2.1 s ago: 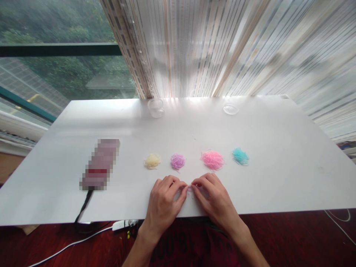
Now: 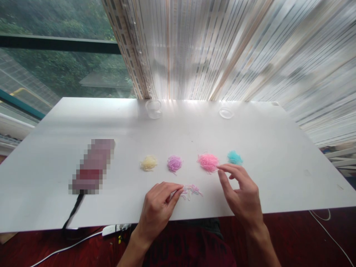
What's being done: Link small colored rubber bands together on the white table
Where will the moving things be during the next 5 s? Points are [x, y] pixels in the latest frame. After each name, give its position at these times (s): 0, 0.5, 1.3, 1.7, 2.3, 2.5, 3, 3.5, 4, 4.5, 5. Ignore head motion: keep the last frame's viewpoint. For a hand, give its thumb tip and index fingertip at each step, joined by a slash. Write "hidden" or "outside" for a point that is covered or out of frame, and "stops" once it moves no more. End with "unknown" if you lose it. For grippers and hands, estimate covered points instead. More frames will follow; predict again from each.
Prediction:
pink rubber band: hidden hidden hidden hidden hidden hidden [194, 188] [192, 171] [202, 161] hidden hidden
left hand: [181, 190]/[184, 189] [180, 194]/[184, 191] [145, 163]/[145, 162] [164, 187]/[165, 181] [192, 192]/[196, 187] [192, 192]/[196, 192] [189, 189]/[193, 188] [188, 173]/[193, 171] [193, 167]/[201, 163] [189, 186]/[195, 185] [191, 186]/[195, 189]
right hand: [221, 172]/[216, 168] [188, 192]/[183, 192] [205, 191]/[200, 191] [200, 195]/[197, 191] [202, 195]/[199, 195] [202, 194]/[199, 194] [200, 193]/[198, 195] [198, 193]/[196, 195] [198, 191]/[197, 196] [199, 192]/[197, 195] [199, 192]/[198, 189]

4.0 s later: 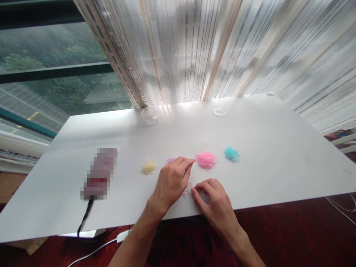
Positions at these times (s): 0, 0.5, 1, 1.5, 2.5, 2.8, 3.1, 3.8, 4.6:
purple rubber band: hidden hidden [193, 185] [168, 160] hidden hidden hidden hidden hidden
pink rubber band: hidden hidden hidden hidden hidden [199, 192] [204, 186] [213, 160] hidden
left hand: [189, 167]/[196, 162] [188, 185]/[193, 183] [188, 185]/[192, 187] [165, 162]/[166, 161] [176, 190]/[177, 183] [179, 194]/[182, 190] [177, 196]/[179, 190] [169, 195]/[173, 196] [170, 195]/[173, 194]
right hand: [196, 189]/[195, 193] [197, 190]/[195, 193] [197, 189]/[196, 187] [195, 188]/[194, 188] [200, 195]/[199, 192] [202, 192]/[200, 196] [206, 187]/[205, 192] [214, 162]/[214, 162] [192, 192]/[190, 185]

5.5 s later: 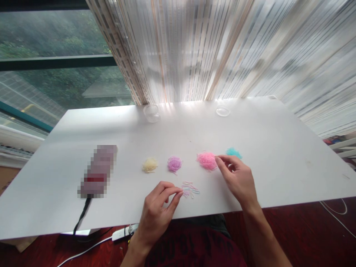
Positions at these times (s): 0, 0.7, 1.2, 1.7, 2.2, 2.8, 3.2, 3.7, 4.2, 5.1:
pink rubber band: hidden hidden [195, 191] [212, 156] hidden hidden hidden hidden hidden hidden
turquoise rubber band: hidden hidden hidden hidden hidden hidden [196, 193] [231, 163] [237, 157] hidden
left hand: [179, 193]/[182, 192] [185, 192]/[188, 190] [187, 193]/[190, 191] [181, 193]/[184, 190] [178, 190]/[180, 185] [177, 196]/[179, 194] [178, 194]/[181, 196] [175, 192]/[178, 192] [173, 190]/[176, 192] [179, 195]/[182, 194]
right hand: [216, 159]/[214, 161] [200, 189]/[196, 188] [198, 193]/[195, 196] [214, 157]/[212, 160] [217, 174]/[214, 172] [200, 193]/[199, 194] [200, 193]/[199, 197] [233, 166]/[233, 167] [240, 156]/[239, 158] [191, 194]/[189, 195]

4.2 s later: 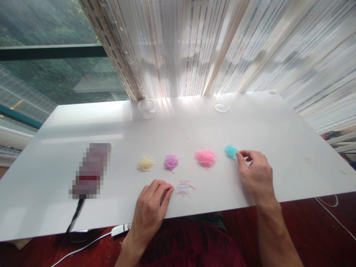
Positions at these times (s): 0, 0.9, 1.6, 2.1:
pink rubber band: hidden [183, 192] [214, 159] [213, 157]
left hand: [170, 189]/[172, 190] [176, 195]/[178, 193] [173, 194]/[175, 189] [173, 192]/[175, 189]
right hand: [239, 153]/[238, 155] [188, 193]/[186, 194] [217, 160]/[215, 160] [215, 157]/[214, 157]

